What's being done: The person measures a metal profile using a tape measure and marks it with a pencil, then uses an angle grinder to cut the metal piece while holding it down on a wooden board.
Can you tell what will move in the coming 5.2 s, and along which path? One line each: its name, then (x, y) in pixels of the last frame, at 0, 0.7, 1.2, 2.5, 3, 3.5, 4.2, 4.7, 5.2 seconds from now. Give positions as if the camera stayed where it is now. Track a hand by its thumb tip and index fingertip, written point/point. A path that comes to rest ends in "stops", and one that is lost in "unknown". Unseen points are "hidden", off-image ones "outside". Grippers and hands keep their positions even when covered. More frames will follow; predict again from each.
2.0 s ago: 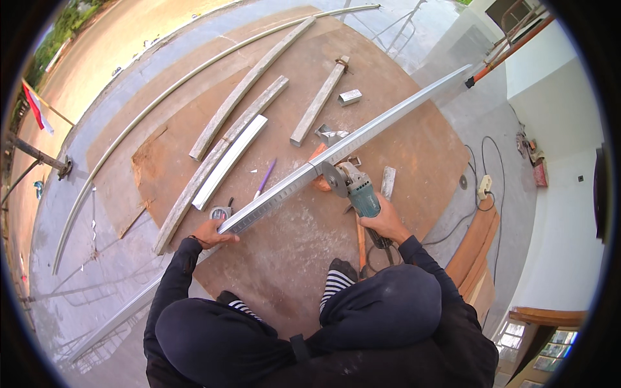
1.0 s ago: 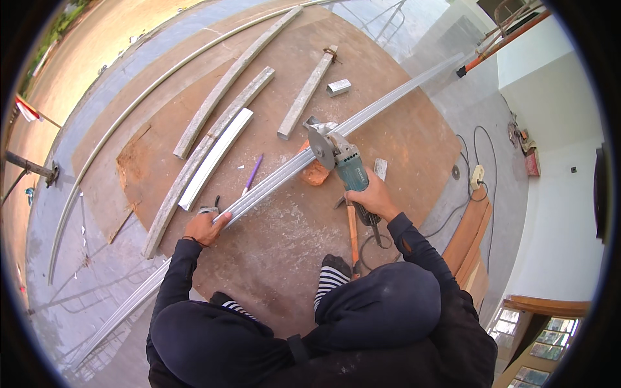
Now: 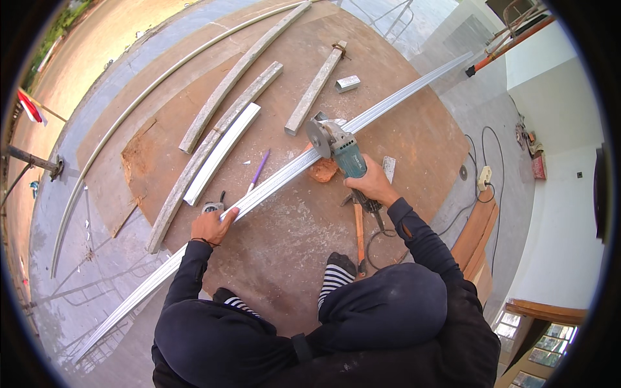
teal angle grinder: (345, 154) (347, 157) (350, 159) (353, 168) (348, 158) (355, 152) (355, 155) (347, 152) (347, 152)
left hand: (236, 211)/(225, 224) (235, 210)/(225, 223) (234, 209)/(224, 223) (234, 209)/(225, 222) (234, 209)/(226, 222) (241, 222)/(221, 219) stops
right hand: (348, 182)/(354, 161) (350, 184)/(357, 163) (352, 189)/(359, 168) (355, 195)/(361, 173) (351, 187)/(358, 167) (355, 182)/(362, 160) (359, 185)/(365, 165) (351, 178)/(359, 162) (351, 178)/(358, 162)

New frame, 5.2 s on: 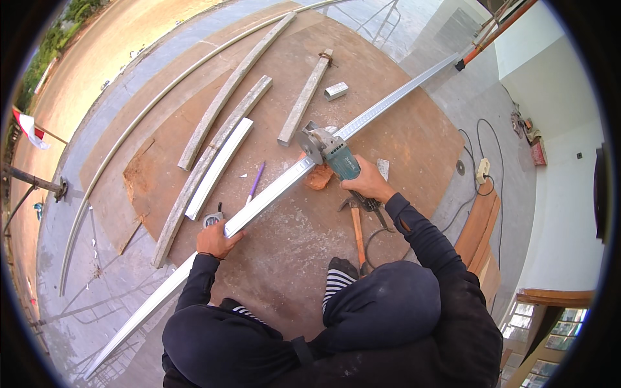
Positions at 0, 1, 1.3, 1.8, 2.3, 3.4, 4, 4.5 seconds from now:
teal angle grinder: (339, 158) (342, 160) (343, 159) (341, 160) (342, 165) (421, 189) (414, 189) (412, 188)
silver metal profile, longer section: (206, 247) (206, 247) (205, 247) (205, 246) (205, 247) (210, 276) (189, 293) (155, 324)
left hand: (245, 234)/(227, 228) (245, 234)/(227, 227) (245, 233)/(225, 229) (244, 234)/(226, 229) (245, 234)/(227, 229) (247, 253)/(233, 244) (219, 282)/(207, 272) (194, 173)/(180, 173)
right hand: (344, 183)/(351, 167) (348, 187)/(353, 166) (350, 187)/(354, 168) (346, 186)/(350, 167) (348, 190)/(354, 172) (418, 200)/(406, 198) (420, 190)/(405, 192) (404, 196)/(405, 201)

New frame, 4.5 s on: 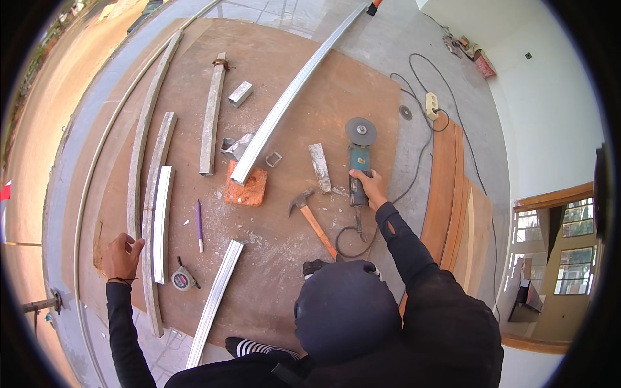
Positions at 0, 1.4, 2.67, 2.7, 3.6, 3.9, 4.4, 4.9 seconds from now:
teal angle grinder: (360, 160) (376, 147) stops
silver metal profile, shorter section: (291, 93) (301, 78) (318, 71) (315, 71) (338, 4) outside hidden hidden
left hand: (140, 243)/(130, 247) (141, 221)/(136, 227) (143, 216)/(139, 222) (143, 218)/(139, 225) (137, 349)/(143, 348) outside unknown
right hand: (355, 171)/(359, 174) (255, 108)/(266, 93) (273, 105)/(294, 92) (272, 108)/(294, 95) (283, 72)/(294, 87) (527, 114)/(505, 107) unknown

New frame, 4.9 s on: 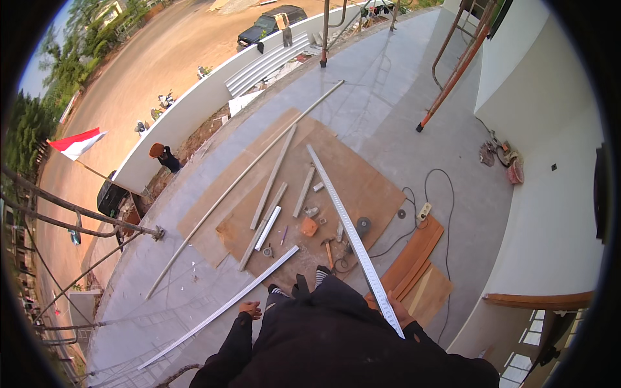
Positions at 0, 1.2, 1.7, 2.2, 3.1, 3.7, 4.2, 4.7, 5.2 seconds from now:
silver metal profile, shorter section: (353, 236) (281, 257) (258, 264) (226, 268) (149, 278) (126, 294) (114, 317) (101, 332) (94, 358)
left hand: (259, 301)/(258, 305) (272, 325)/(274, 329) (265, 323)/(267, 327) (231, 320)/(237, 322) (229, 336)/(235, 338) (194, 346)/(198, 344) (162, 361)/(166, 360) (138, 384)/(141, 383) outside
right hand: (389, 294)/(372, 301) (390, 285)/(384, 282) (352, 275)/(349, 270) (278, 273)/(280, 266) (196, 264)/(201, 257) (133, 275)/(135, 270) (114, 309)/(116, 303) (101, 334)/(103, 327) (94, 358)/(96, 354)

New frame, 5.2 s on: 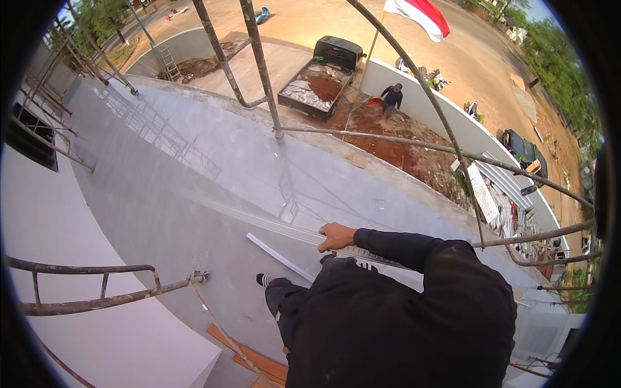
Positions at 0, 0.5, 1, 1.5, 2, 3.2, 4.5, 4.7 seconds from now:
silver metal profile, shorter section: (306, 236) (230, 208) (193, 154) (162, 147) (132, 137) (99, 116) (85, 102) (83, 99)
left hand: (287, 338)/(289, 339) (190, 281)/(194, 283) (164, 235)/(168, 239) (149, 214)/(153, 218) (118, 189)/(120, 193) (91, 166)/(92, 168) (80, 139)/(81, 141) (80, 134)/(81, 136)
right hand: (323, 249)/(328, 245) (249, 228)/(256, 217) (201, 164)/(208, 157) (166, 154)/(171, 148) (135, 141)/(143, 137) (101, 117)/(107, 115) (84, 101)/(89, 100) (83, 98)/(88, 97)

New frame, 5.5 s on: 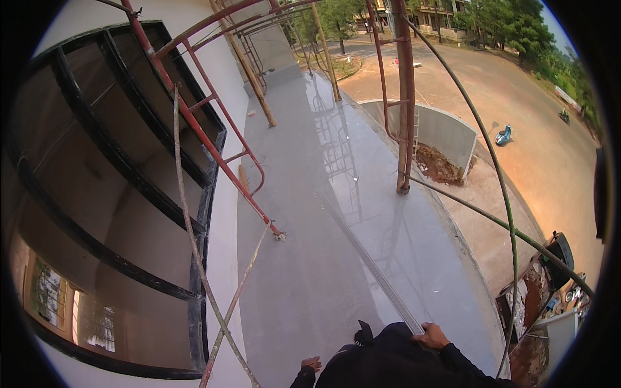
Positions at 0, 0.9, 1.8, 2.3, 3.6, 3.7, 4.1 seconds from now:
silver metal profile, shorter section: (390, 291) (329, 162) (315, 101) (297, 93) (296, 79) stops
left hand: (319, 356)/(320, 360) (301, 237)/(301, 242) (294, 167)/(293, 171) (282, 124)/(282, 128) (272, 104)/(273, 106) (274, 106)/(274, 108) (275, 115)/(275, 117)
right hand: (413, 339)/(421, 334) (346, 187)/(354, 191) (326, 113)/(333, 114) (302, 98)/(308, 102) (295, 79)/(299, 81) stops

